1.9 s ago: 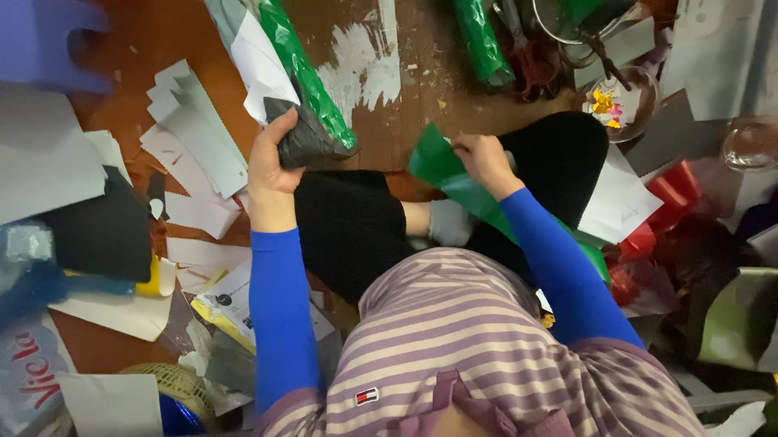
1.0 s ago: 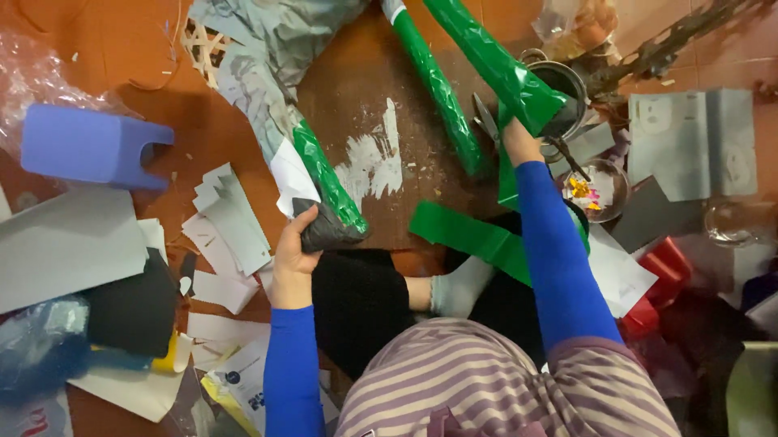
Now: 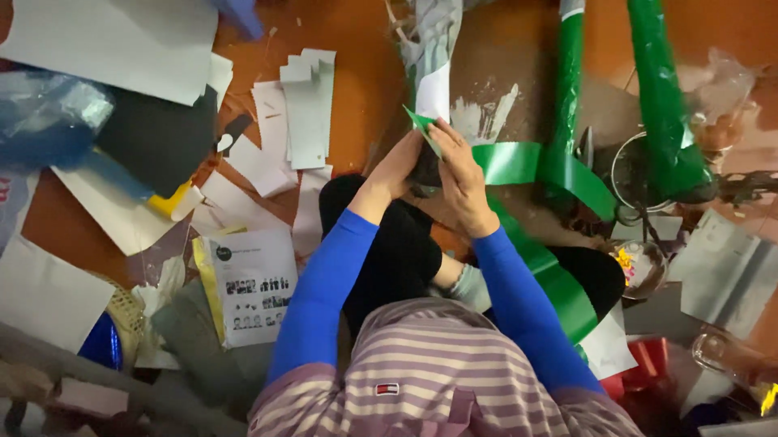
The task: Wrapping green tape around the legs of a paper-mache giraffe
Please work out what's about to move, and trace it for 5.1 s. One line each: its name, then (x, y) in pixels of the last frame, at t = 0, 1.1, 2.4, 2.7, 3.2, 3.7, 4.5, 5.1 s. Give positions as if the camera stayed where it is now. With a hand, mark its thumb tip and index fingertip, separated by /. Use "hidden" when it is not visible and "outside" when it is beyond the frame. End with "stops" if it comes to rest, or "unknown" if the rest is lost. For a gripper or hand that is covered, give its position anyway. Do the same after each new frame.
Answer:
paper-mache giraffe: (432, 67) (425, 90) (426, 101) (429, 105) (429, 105) (430, 96) (425, 92) (431, 99)
green tape strip with white backing: (517, 164) (476, 160) (489, 151) (496, 159) (498, 161) (355, 135) (473, 129) (469, 133)
left hand: (423, 181)/(432, 128) (398, 144)/(395, 147) (444, 156)/(420, 143) (440, 156)/(426, 147) (404, 149)/(415, 143) (339, 118)/(287, 108) (442, 142)/(430, 135) (448, 152)/(432, 140)
right hand: (442, 157)/(430, 131) (467, 153)/(451, 173) (476, 165)/(473, 177) (457, 165)/(464, 135) (411, 144)/(414, 137) (409, 150)/(424, 127) (451, 133)/(447, 150) (478, 146)/(461, 150)

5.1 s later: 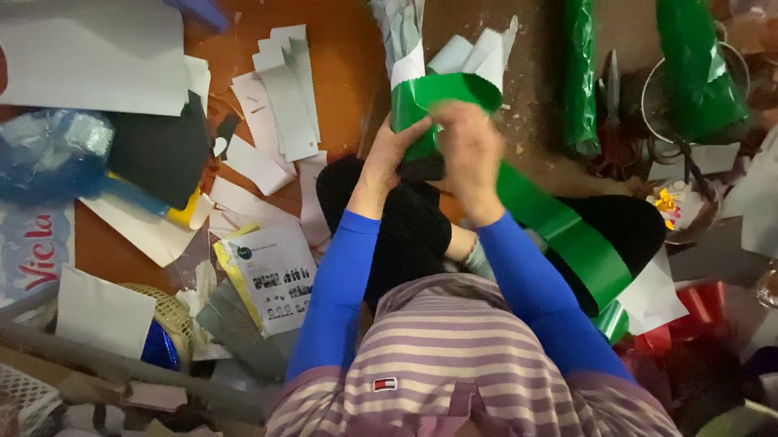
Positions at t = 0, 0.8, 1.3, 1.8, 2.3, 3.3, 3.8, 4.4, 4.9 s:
paper-mache giraffe: (407, 58) (416, 65) (398, 58) (404, 50) (397, 16) outside outside outside outside
green tape strip with white backing: (456, 91) (419, 94) (445, 86) (471, 78) (370, 101) (420, 47) (418, 35) (379, 12) (379, 22)
thin glue brush: (690, 164) (690, 164) (690, 164) (690, 164) (690, 164) (690, 164) (690, 164) (717, 140) (635, 114)
left hand: (435, 118)/(418, 105) (399, 124)/(362, 95) (462, 46)/(466, 37) (432, 113)/(403, 86) (437, 114)/(395, 76) (425, 65)/(378, 34) (423, 36)/(424, 6) outside/(379, 3) (367, 12)/outside
right hand: (466, 107)/(449, 114) (404, 92)/(402, 85) (396, 126)/(406, 106) (440, 95)/(450, 126) (391, 69)/(390, 66) (432, 49)/(431, 63) (438, 49)/(424, 44) (667, 134)/(666, 138) (602, 126)/(608, 117)

